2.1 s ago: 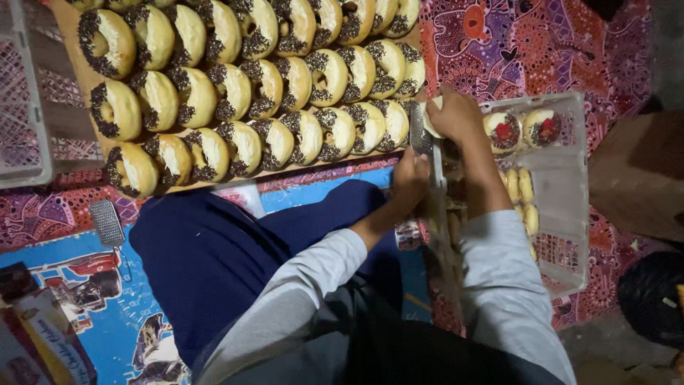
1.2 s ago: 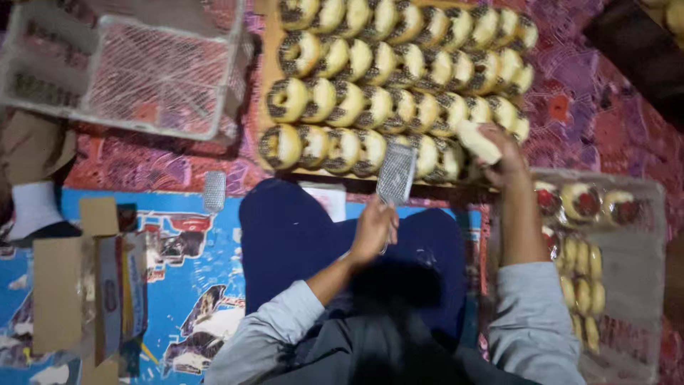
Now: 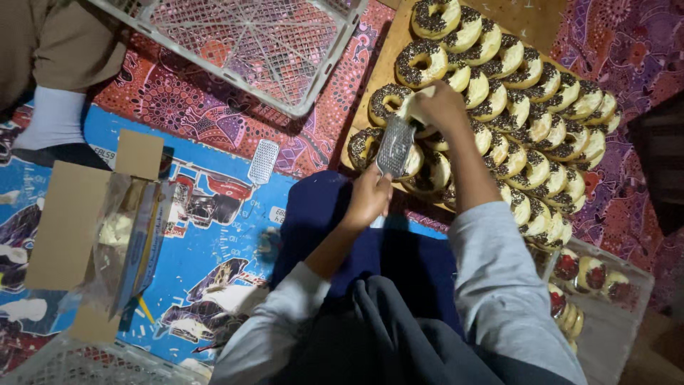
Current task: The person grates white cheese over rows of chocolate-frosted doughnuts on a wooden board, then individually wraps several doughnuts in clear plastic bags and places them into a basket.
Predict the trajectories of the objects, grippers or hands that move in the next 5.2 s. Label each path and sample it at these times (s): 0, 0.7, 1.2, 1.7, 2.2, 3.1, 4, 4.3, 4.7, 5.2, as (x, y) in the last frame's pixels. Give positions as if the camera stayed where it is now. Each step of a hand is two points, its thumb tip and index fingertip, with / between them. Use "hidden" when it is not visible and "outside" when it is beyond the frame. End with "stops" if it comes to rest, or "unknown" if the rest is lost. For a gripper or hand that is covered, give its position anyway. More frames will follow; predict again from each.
small metal hand grater: (395, 147) (422, 124) (444, 137) (442, 142) (477, 147) (505, 166) (526, 176) (518, 170) (523, 196) (540, 172)
block of white cheese: (418, 104) (449, 108) (474, 111) (486, 124) (498, 135) (531, 150) (550, 154) (530, 157) (537, 154) (563, 171)
left hand: (390, 174)/(394, 172) (422, 150)/(421, 152) (440, 163)/(440, 163) (441, 169)/(440, 168) (475, 172)/(473, 176) (502, 191)/(498, 198) (524, 203)/(519, 206) (523, 196)/(516, 200) (517, 224)/(511, 229) (541, 198)/(535, 203)
right hand: (420, 99)/(429, 91) (439, 104)/(449, 99) (469, 105)/(481, 97) (459, 113)/(471, 110) (496, 134)/(510, 120) (526, 145)/(537, 131) (547, 151)/(560, 137) (530, 157)/(545, 145) (534, 150)/(553, 139) (560, 165)/(571, 151)

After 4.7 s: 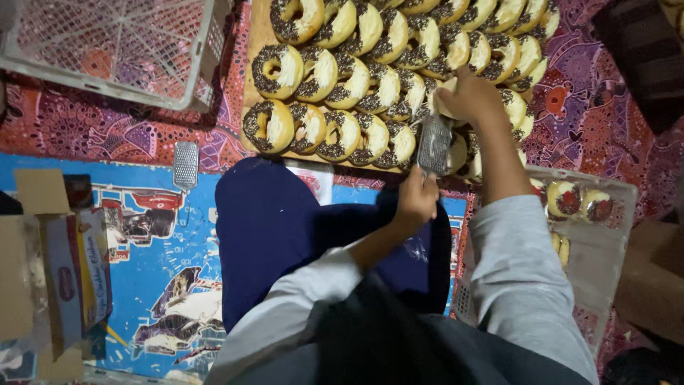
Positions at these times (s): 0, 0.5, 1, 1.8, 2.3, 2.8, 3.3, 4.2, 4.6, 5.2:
small metal hand grater: (434, 145) (452, 114) (451, 135) (467, 119) (492, 133) (496, 118) (500, 138) (507, 156) (435, 160) (271, 57)
block of white cheese: (446, 96) (469, 108) (461, 96) (496, 98) (520, 99) (528, 100) (536, 101) (520, 108) (520, 100) (275, 41)
left hand: (434, 176)/(431, 183) (458, 142)/(455, 148) (452, 163)/(448, 167) (472, 143)/(463, 147) (490, 163)/(485, 159) (498, 150)/(492, 153) (495, 167)/(489, 167) (499, 187)/(496, 186) (425, 194)/(429, 190) (285, 85)/(290, 81)
right hand: (438, 93)/(459, 75) (463, 103)/(473, 84) (460, 94)/(473, 83) (478, 92)/(495, 80) (517, 95)/(529, 83) (507, 90)/(523, 80) (531, 95)/(542, 93) (518, 99)/(531, 97) (536, 84)/(513, 89) (270, 36)/(283, 19)

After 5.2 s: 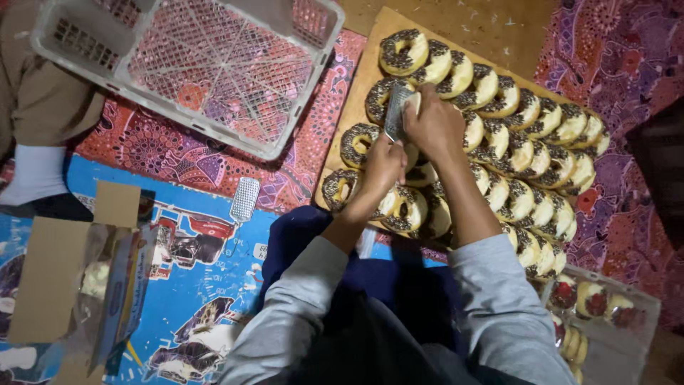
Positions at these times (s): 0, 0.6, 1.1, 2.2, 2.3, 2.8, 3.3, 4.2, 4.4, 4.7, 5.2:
small metal hand grater: (397, 113) (401, 145) (433, 132) (448, 146) (446, 162) (473, 147) (483, 160) (499, 174) (523, 156) (520, 152) (543, 160)
block of white cheese: (413, 105) (434, 97) (448, 112) (466, 109) (476, 116) (490, 132) (521, 127) (538, 137) (547, 144) (535, 133) (570, 145)
left hand: (402, 141)/(406, 137) (399, 174)/(401, 170) (434, 160)/(431, 151) (444, 175)/(443, 175) (439, 188)/(438, 186) (474, 172)/(471, 172) (475, 190)/(473, 184) (490, 200)/(489, 201) (520, 180)/(516, 184) (517, 180)/(512, 184) (537, 186)/(534, 188)
right hand: (412, 101)/(425, 88) (431, 89)/(444, 82) (448, 112)/(462, 104) (464, 111)/(480, 102) (474, 107)/(489, 98) (489, 130)/(498, 122) (519, 122)/(527, 122) (536, 127)/(548, 127) (543, 142)/(560, 134) (532, 131)/(550, 128) (567, 137)/(582, 136)

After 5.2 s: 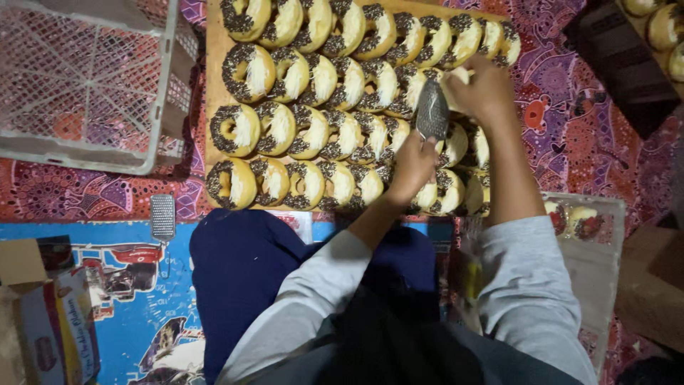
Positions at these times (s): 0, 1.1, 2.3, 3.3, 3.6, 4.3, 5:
small metal hand grater: (432, 110) (460, 103) (484, 111) (492, 106) (493, 126) (460, 116) (434, 163)
block of white cheese: (456, 84) (480, 92) (498, 73) (500, 93) (497, 90) (486, 101) (469, 88)
left hand: (433, 140)/(433, 142) (465, 129)/(463, 135) (484, 143)/(482, 140) (493, 131)/(485, 130) (488, 159)/(484, 153) (460, 143)/(459, 145) (427, 196)/(427, 193)
right hand: (448, 79)/(468, 70) (473, 83)/(493, 72) (493, 66)/(509, 63) (500, 78)/(513, 78) (499, 76)/(510, 75) (480, 90)/(492, 89) (470, 77)/(484, 69)

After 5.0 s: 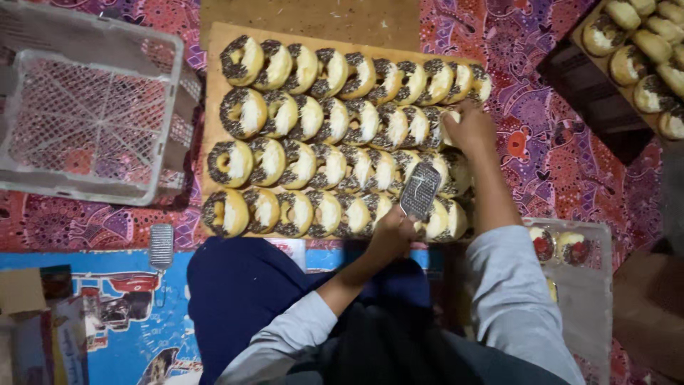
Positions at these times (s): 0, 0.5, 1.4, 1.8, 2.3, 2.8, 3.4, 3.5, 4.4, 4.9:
small metal hand grater: (420, 190) (292, 136) (259, 114) (244, 127) (267, 126) (278, 141) (283, 107) (282, 107) (303, 100) (304, 135)
block of white cheese: (449, 126) (355, 110) (284, 82) (305, 67) (276, 116) (288, 129) (290, 91) (290, 90) (307, 83) (335, 84)
left hand: (415, 221)/(415, 218) (293, 167)/(300, 166) (265, 139)/(268, 140) (247, 153)/(256, 153) (272, 151)/(278, 150) (282, 165)/(286, 162) (295, 130)/(296, 130) (296, 130)/(296, 136) (315, 124)/(317, 127) (305, 164)/(304, 146)
right hand: (448, 116)/(461, 110) (354, 101)/(359, 99) (276, 73)/(289, 67) (307, 56)/(309, 68) (274, 129)/(291, 107) (281, 134)/(291, 113) (285, 93)/(293, 79) (284, 91)/(292, 77) (306, 85)/(312, 73) (334, 73)/(341, 80)

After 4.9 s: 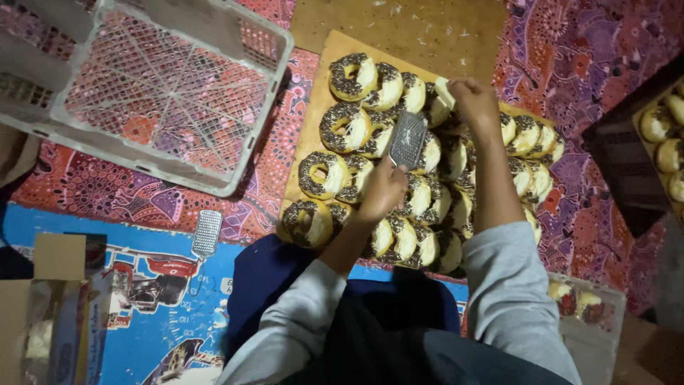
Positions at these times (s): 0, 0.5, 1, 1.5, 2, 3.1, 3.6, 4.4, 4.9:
small metal hand grater: (407, 140) (429, 113) (435, 152) (459, 113) (459, 152) (487, 151) (495, 131) (526, 125) (515, 153)
block of white cheese: (445, 93) (443, 97) (471, 99) (475, 106) (485, 106) (520, 115) (507, 125) (544, 130) (524, 120)
left hand: (403, 171)/(401, 151) (433, 139)/(431, 143) (429, 181)/(428, 182) (464, 138)/(464, 138) (452, 182)/(449, 187) (480, 176)/(480, 177) (497, 154)/(494, 158) (523, 151)/(520, 151) (509, 175)/(502, 170)
right hand: (450, 82)/(450, 90) (441, 101)/(449, 97) (479, 92)/(476, 93) (472, 105)/(482, 100) (492, 98)/(489, 101) (529, 102)/(525, 108) (508, 119)/(517, 116) (543, 124)/(550, 124) (530, 115)/(534, 116)

